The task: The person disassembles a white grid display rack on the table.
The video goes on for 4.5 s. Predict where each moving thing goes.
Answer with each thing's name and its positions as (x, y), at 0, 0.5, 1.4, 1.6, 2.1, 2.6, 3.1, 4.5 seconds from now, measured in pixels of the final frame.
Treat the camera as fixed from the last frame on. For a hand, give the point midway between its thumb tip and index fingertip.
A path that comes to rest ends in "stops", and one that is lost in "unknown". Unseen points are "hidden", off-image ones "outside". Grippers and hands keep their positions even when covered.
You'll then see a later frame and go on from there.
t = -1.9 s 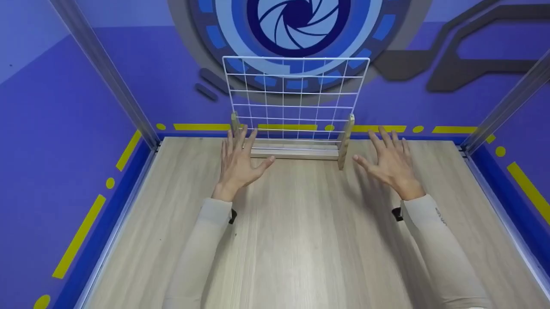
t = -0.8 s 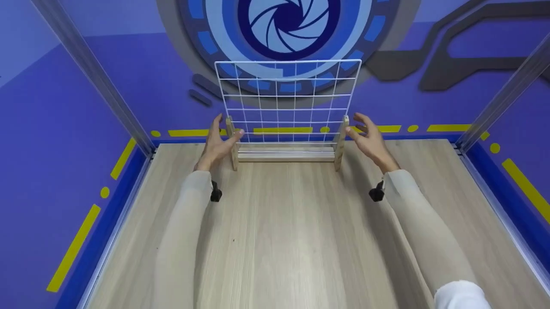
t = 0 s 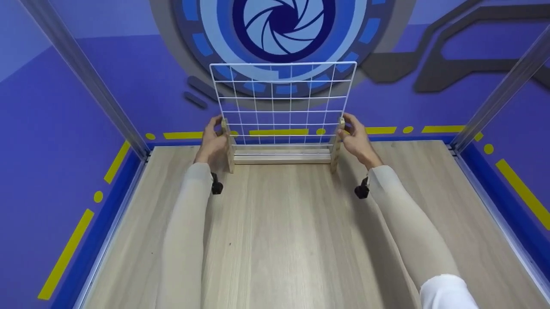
white wire grid panel: (283, 112) (283, 113) (275, 120) (270, 122) (261, 125) (251, 130) (239, 136) (214, 147)
wooden rack stand: (283, 158) (283, 158) (276, 166) (273, 167) (266, 171) (257, 177) (248, 181) (228, 190)
left hand: (229, 128) (228, 128) (220, 143) (216, 146) (207, 153) (196, 161) (186, 170) (162, 193)
right hand: (341, 126) (342, 127) (334, 126) (330, 126) (322, 127) (312, 129) (301, 129) (271, 125)

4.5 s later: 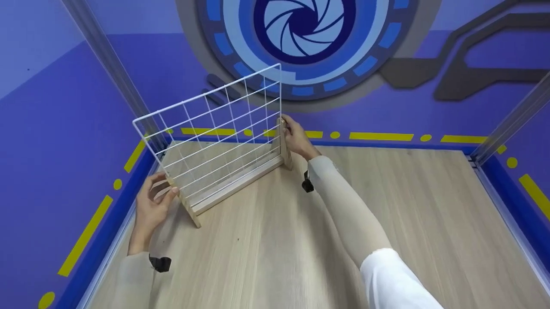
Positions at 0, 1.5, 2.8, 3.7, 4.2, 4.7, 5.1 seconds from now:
right hand: (285, 126) (284, 130) (244, 145) (230, 146) stops

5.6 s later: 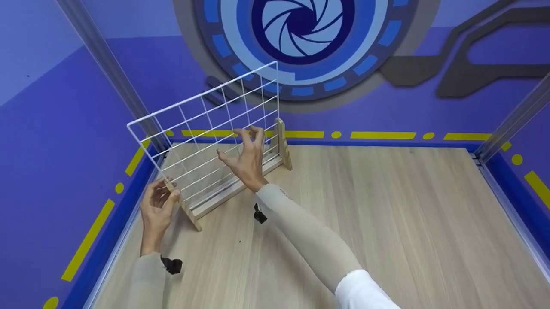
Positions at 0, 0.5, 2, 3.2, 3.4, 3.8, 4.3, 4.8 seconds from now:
white wire grid panel: (225, 145) (222, 142) (219, 130) (210, 115) (210, 113) (209, 110) (208, 107) (207, 104)
right hand: (228, 144) (227, 142) (224, 131) (218, 116) (218, 114) (217, 111) (215, 107) (215, 105)

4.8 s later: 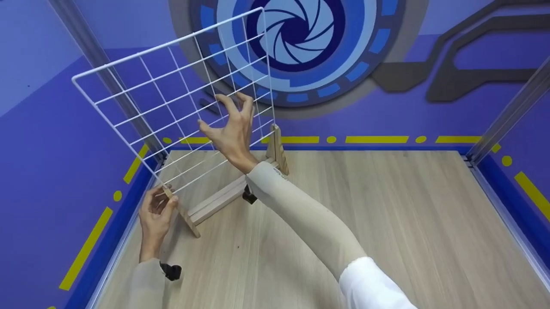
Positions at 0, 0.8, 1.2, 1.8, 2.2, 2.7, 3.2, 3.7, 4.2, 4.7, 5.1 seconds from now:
white wire grid panel: (204, 112) (201, 109) (200, 108) (207, 109) (217, 112) (229, 116) (244, 122) (257, 124) (270, 129) (286, 132) (293, 137)
right hand: (212, 112) (208, 108) (207, 108) (213, 109) (222, 112) (235, 116) (250, 122) (263, 124) (277, 130) (293, 133) (299, 137)

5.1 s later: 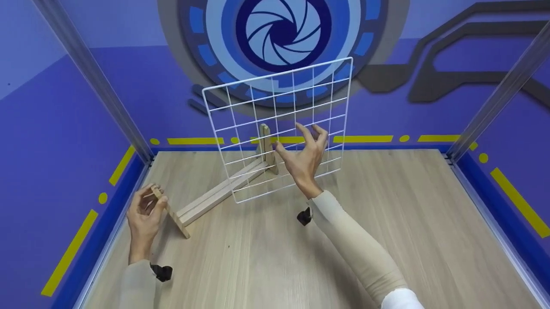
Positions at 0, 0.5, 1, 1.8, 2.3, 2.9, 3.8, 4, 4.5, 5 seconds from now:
white wire grid panel: (283, 136) (289, 144) (299, 150) (319, 157) (332, 163) (341, 167) (342, 173) (343, 174) (343, 177) (344, 181)
right hand: (288, 136) (294, 143) (303, 149) (323, 153) (336, 157) (343, 161) (343, 167) (343, 169) (341, 173) (341, 176)

